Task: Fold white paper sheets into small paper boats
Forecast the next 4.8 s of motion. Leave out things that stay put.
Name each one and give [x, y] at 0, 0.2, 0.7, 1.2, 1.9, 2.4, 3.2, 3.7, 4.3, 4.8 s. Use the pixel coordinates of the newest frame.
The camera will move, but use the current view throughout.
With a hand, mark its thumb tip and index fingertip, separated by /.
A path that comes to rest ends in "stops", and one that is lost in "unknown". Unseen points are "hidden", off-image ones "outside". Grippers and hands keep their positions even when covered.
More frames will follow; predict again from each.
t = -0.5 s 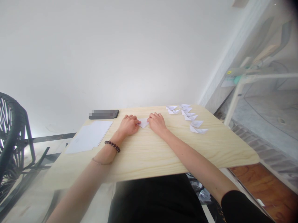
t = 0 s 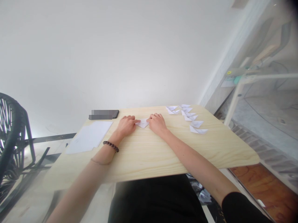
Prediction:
left hand: [135, 124]/[140, 122] [134, 124]/[141, 122] [138, 123]/[138, 124] [138, 124]/[139, 121] [141, 124]/[139, 122] [142, 123]/[140, 122] [140, 122]/[138, 120] [141, 123]/[141, 120] stops
right hand: [150, 122]/[147, 122] [149, 122]/[144, 123] [154, 120]/[151, 122] [148, 123]/[148, 122] [147, 124]/[148, 124] [145, 124]/[146, 120] [148, 121]/[148, 117] [148, 122]/[149, 117] [150, 125]/[145, 118] [145, 126]/[144, 125]

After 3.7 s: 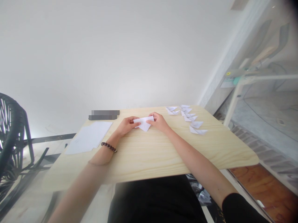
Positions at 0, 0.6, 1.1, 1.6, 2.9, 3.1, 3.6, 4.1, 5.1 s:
right hand: [148, 122]/[149, 118] [150, 126]/[145, 119] [145, 126]/[144, 125] [146, 124]/[145, 122] [149, 125]/[145, 121] [147, 126]/[145, 123] [147, 126]/[145, 123] [148, 125]/[144, 120] [148, 122]/[147, 124]

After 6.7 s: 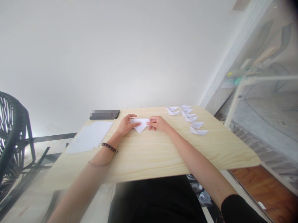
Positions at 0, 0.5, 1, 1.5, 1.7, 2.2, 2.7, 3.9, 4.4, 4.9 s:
left hand: [140, 124]/[137, 117] [139, 121]/[138, 117] [136, 120]/[137, 118] [138, 124]/[139, 125] [138, 124]/[139, 125] [140, 126]/[142, 126] [140, 124]/[141, 123] [138, 124]/[139, 123] [138, 123]/[139, 123] [137, 124]/[143, 122]
right hand: [147, 124]/[147, 124] [148, 121]/[147, 122] [150, 119]/[149, 118] [151, 122]/[149, 123] [151, 121]/[149, 122] [150, 122]/[147, 123] [148, 125]/[146, 123] [147, 123]/[147, 124] [149, 122]/[148, 123] [149, 121]/[148, 121]

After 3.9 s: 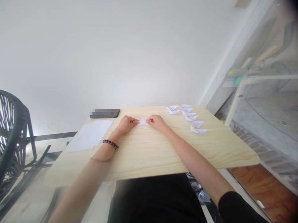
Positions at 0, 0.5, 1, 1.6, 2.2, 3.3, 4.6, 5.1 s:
left hand: [138, 122]/[139, 122] [138, 122]/[139, 122] [137, 123]/[143, 121] [137, 124]/[146, 124] [136, 124]/[145, 124] [139, 121]/[141, 121] [141, 123]/[142, 123] [141, 123]/[141, 124]

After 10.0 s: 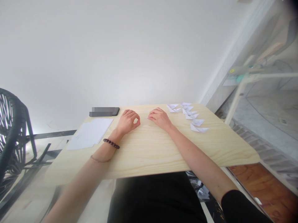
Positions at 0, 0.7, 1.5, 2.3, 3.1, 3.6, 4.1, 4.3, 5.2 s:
left hand: [138, 120]/[139, 120] [139, 121]/[141, 120] [139, 120]/[139, 121] [138, 121]/[141, 118] [140, 122]/[140, 122] [142, 121]/[139, 124] [140, 121]/[139, 122] [140, 123]/[139, 124] [142, 122]/[141, 126]

